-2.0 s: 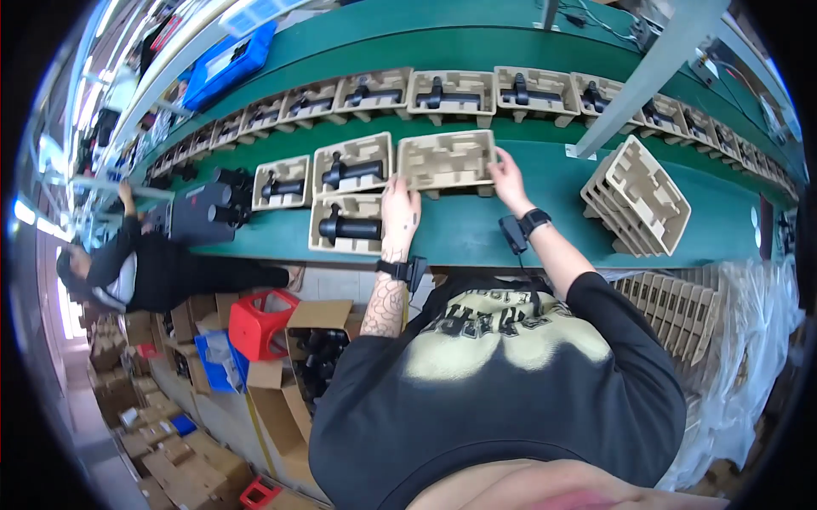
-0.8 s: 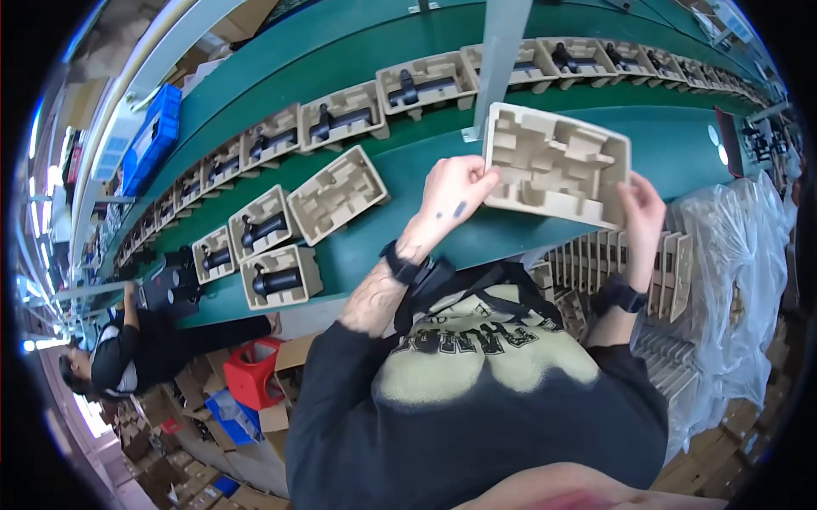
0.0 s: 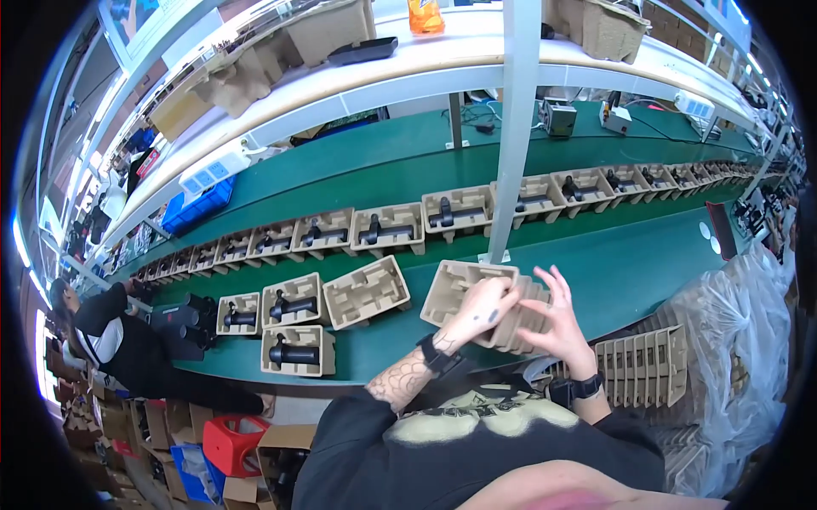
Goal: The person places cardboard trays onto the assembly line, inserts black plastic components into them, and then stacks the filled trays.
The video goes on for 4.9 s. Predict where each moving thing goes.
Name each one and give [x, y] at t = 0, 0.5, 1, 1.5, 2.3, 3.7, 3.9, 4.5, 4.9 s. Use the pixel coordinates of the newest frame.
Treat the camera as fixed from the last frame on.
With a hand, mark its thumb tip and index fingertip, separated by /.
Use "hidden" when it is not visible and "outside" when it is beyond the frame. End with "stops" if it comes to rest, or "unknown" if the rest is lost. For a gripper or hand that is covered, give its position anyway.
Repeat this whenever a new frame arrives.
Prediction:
molded cardboard tray: [457, 296] [457, 310] [395, 339] [365, 342] stops
molded cardboard tray: hidden hidden [534, 295] [537, 298] [527, 309] [445, 300] [440, 290] [475, 289] [505, 281]
molded cardboard tray: [531, 319] [537, 317] [537, 312] hidden hidden [524, 323] [514, 316] [527, 322] [540, 317]
left hand: [522, 291]/[511, 298] [504, 304]/[497, 290] [433, 338]/[425, 324] [423, 315]/[412, 317] [489, 320]/[475, 325] [477, 305]/[482, 292] [477, 302]/[480, 288] [487, 296]/[489, 282] [507, 275]/[505, 260]
right hand: [520, 337]/[527, 293] [510, 356]/[506, 284] [578, 329]/[573, 299] [582, 295]/[583, 285] [577, 314]/[580, 300] [483, 357]/[491, 284] [479, 354]/[498, 282] [490, 355]/[525, 290] [529, 352]/[570, 284]

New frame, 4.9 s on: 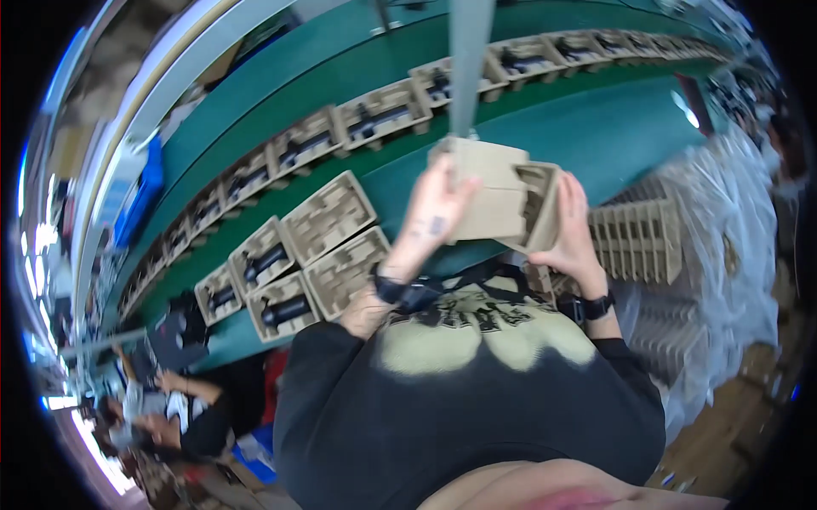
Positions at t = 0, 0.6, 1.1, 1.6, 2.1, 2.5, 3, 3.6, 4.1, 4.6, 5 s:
molded cardboard tray: [483, 189] [391, 176] [402, 179] stops
molded cardboard tray: [539, 207] [539, 170] [546, 177] [546, 188] [560, 171] [463, 242] [435, 239] stops
molded cardboard tray: [523, 207] [534, 195] [544, 196] [540, 212] [537, 198] [535, 184] [535, 184] [502, 159] [497, 138] [504, 144] [504, 149]
left hand: [481, 177]/[473, 158] [428, 154]/[413, 141] [485, 169]/[468, 161] [506, 185]/[495, 173] [509, 172]/[498, 162] [425, 256]/[415, 255] [394, 269]/[383, 252] [429, 214]/[425, 189] [458, 394]/[448, 379] [377, 437]/[352, 429] [214, 460]/[204, 450]
right hand: [523, 254]/[555, 174] [563, 212]/[592, 167] [586, 199]/[587, 191] [586, 219]/[590, 206] [605, 201]/[611, 190] [531, 250]/[533, 222] [523, 220]/[524, 200] [540, 148]/[541, 136] [530, 127]/[530, 119] [548, 124]/[552, 116] [411, 181]/[402, 153]

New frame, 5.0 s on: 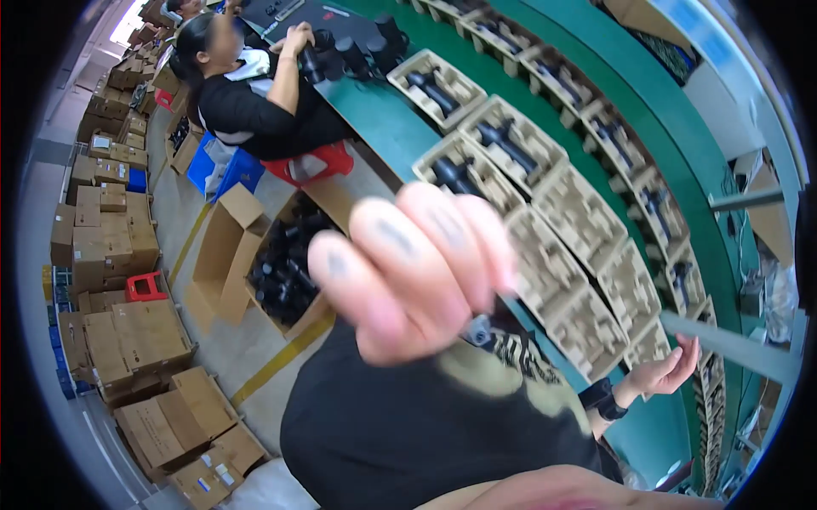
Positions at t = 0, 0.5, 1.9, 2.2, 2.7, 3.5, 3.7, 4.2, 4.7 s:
black plastic component: hidden hidden [440, 118] [491, 184] [578, 236] [518, 257] [532, 255] [518, 264] [527, 265]
black plastic component: hidden hidden [420, 230] [459, 311] [499, 344] [468, 307] [447, 313] [462, 291] [594, 338]
left hand: [388, 312]/[398, 273] [351, 51]/[337, 40] [380, 133]/[405, 153] [458, 204]/[481, 232] [532, 279]/[551, 303] [483, 240]/[500, 241] [460, 249]/[483, 251] [474, 268]/[489, 265] [489, 272]/[506, 281]
right hand: [677, 344]/[694, 331] [368, 68]/[372, 39] [648, 317]/[631, 319] [648, 291]/[637, 305] [572, 279]/[583, 252] [534, 294]/[538, 263] [553, 296]/[555, 268] [518, 309]/[522, 279] [580, 355]/[597, 328]

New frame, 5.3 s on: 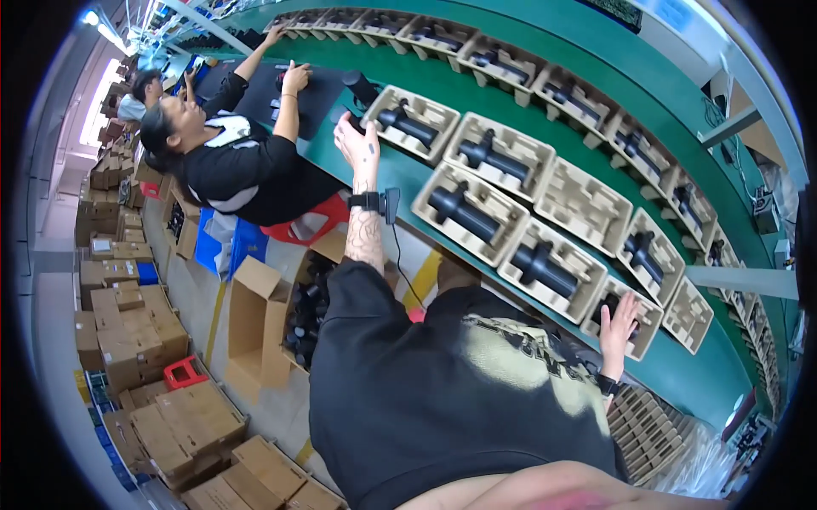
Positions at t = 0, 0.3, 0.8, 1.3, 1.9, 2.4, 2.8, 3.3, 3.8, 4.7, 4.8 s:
molded cardboard tray: [583, 207] [583, 207] [583, 207] [583, 207] [583, 207] [583, 207] [583, 207] [583, 207] [583, 207] [569, 188] [565, 182]
molded cardboard tray: [688, 315] [688, 315] [688, 315] [688, 315] [688, 315] [688, 315] [688, 315] [688, 315] [688, 315] [668, 300] [666, 295]
black plastic component: [355, 127] [360, 138] [363, 143] [368, 154] [374, 167] [580, 194] [577, 205] [577, 205] [577, 205] [563, 187] [558, 182]
black plastic component: [361, 89] [363, 86] [358, 103] [350, 113] [352, 154] [351, 154] [450, 126] [648, 278] [665, 298] stops
left hand: [369, 122]/[350, 113] [367, 86]/[341, 73] [356, 109]/[335, 98] [342, 123]/[325, 132] [346, 175]/[340, 182] [322, 175]/[341, 172] [410, 130]/[435, 147] [527, 226]/[528, 249] [557, 239]/[554, 231] [543, 184]/[533, 166] [537, 181]/[528, 162]
right hand: [601, 312]/[622, 293] [612, 295]/[640, 287] [605, 266]/[635, 260] [423, 158]/[431, 154] [367, 169]/[370, 181] [599, 215]/[603, 188] [544, 209]/[562, 182] [650, 316]/[666, 292] [667, 305]/[679, 289] [640, 281]/[664, 274] [638, 277]/[663, 270]

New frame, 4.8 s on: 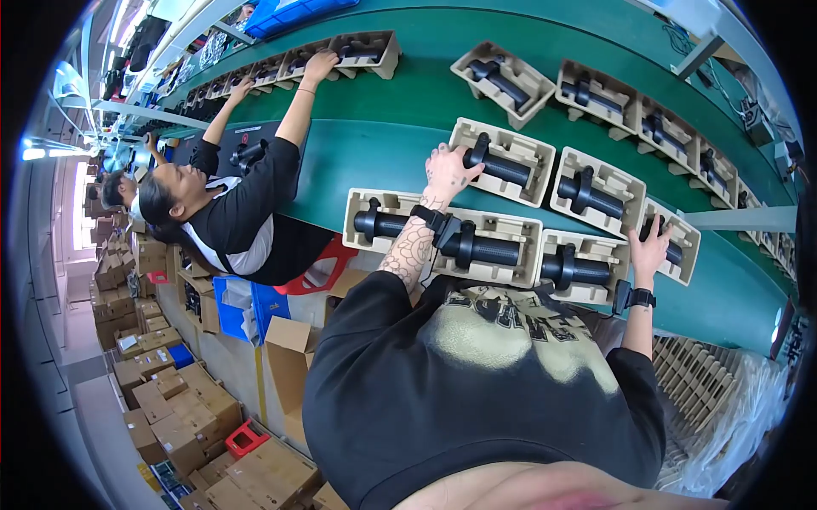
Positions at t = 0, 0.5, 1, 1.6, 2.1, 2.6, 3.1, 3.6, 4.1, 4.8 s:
molded cardboard tray: [503, 162] [345, 138] [345, 138] [345, 138] [345, 138] [345, 138] [345, 138] [345, 138] [345, 138] hidden
molded cardboard tray: [489, 247] [434, 233] [369, 200] [323, 191] hidden hidden hidden hidden hidden hidden
molded cardboard tray: [596, 193] [596, 193] [453, 153] [421, 136] stops
molded cardboard tray: [583, 266] [583, 266] [453, 236] [422, 233] stops
molded cardboard tray: [668, 242] [629, 223] [566, 212] [529, 195] stops
cardboard tray with black component: [503, 80] [503, 80] [503, 80] [494, 74] [510, 73] [510, 74] [518, 76] [517, 71] [539, 81] [539, 81]
cardboard tray with black component: [383, 221] [344, 215] [301, 163] [282, 184] hidden hidden hidden hidden hidden hidden
black plastic component: [497, 163] [339, 145] [339, 145] [339, 145] [339, 145] [339, 145] [339, 145] [339, 145] [339, 145] hidden
black plastic component: [664, 244] [627, 228] [564, 214] [520, 196] stops
stack of cardboard trays: hidden hidden hidden hidden [623, 398] [623, 398] [623, 398] [623, 398] [623, 398] [605, 372]
left hand: [481, 169]/[467, 152] [392, 213]/[377, 202] [362, 187]/[358, 175] [533, 101]/[528, 103] [565, 86]/[550, 86] [567, 87]/[551, 86] [579, 92]/[563, 94] [605, 105]/[590, 98] [556, 377]/[576, 356] [521, 357]/[522, 346]
right hand: [632, 230]/[659, 213] [590, 215]/[619, 196] [509, 199]/[549, 174] [621, 323]/[632, 316] [624, 340]/[628, 334] [621, 341]/[625, 335] [624, 341]/[629, 333] [571, 396]/[574, 393] [532, 445]/[534, 445] [597, 384]/[602, 375]

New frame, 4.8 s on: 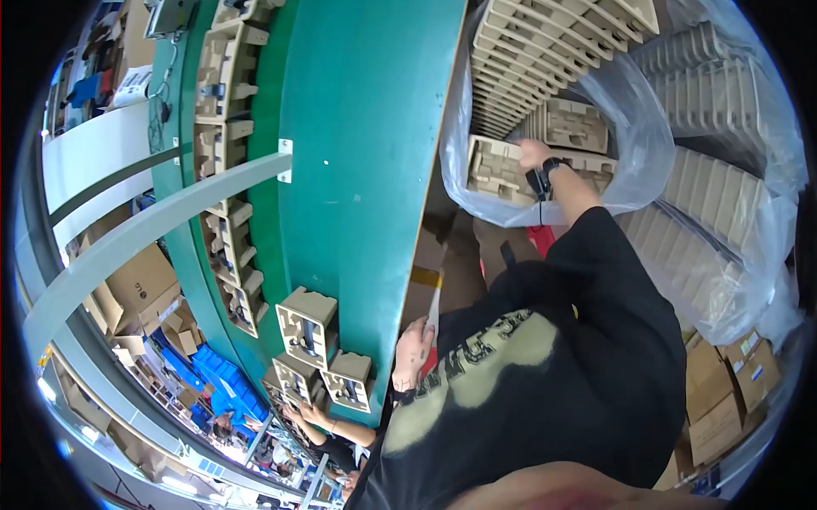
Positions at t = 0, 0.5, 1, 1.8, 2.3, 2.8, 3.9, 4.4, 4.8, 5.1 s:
molded cardboard tray: [347, 381] [347, 381] [347, 381] [347, 381] [347, 381] [347, 381] [335, 386] [336, 420] [327, 421] [323, 417]
molded cardboard tray: [308, 326] [308, 326] [308, 326] [308, 326] [308, 326] [308, 326] [296, 335] [308, 372] [317, 389] [312, 386]
black plastic component: [349, 389] [349, 389] [349, 389] [349, 389] [349, 389] [349, 389] [341, 393] [339, 424] [330, 425] [325, 422]
black plastic component: [308, 335] [308, 335] [308, 335] [308, 335] [308, 335] [308, 335] [299, 342] [311, 378] [321, 394] [316, 391]
stack of cardboard trays: [500, 170] [556, 142] [320, 239] [294, 193] [301, 185] [308, 177] stops
molded cardboard tray: hidden [588, 101] [379, 109] [287, 70] [309, 164] [365, 230] [376, 255] stops
left hand: [431, 325]/[428, 315] [402, 303]/[401, 287] [307, 281]/[280, 260] [246, 252]/[261, 248] [297, 350]/[289, 337] [368, 329]/[363, 330] [315, 346]/[305, 345] [336, 392]/[320, 392] [320, 396]/[316, 393] [319, 392]/[317, 390]
right hand: [527, 162]/[520, 149] [613, 133]/[610, 117] [369, 272]/[377, 256] [306, 37]/[301, 27] [286, 225]/[256, 189] [365, 247]/[351, 243] [310, 292]/[314, 282] [314, 346]/[311, 335] [315, 355]/[313, 345] [310, 354]/[304, 342]

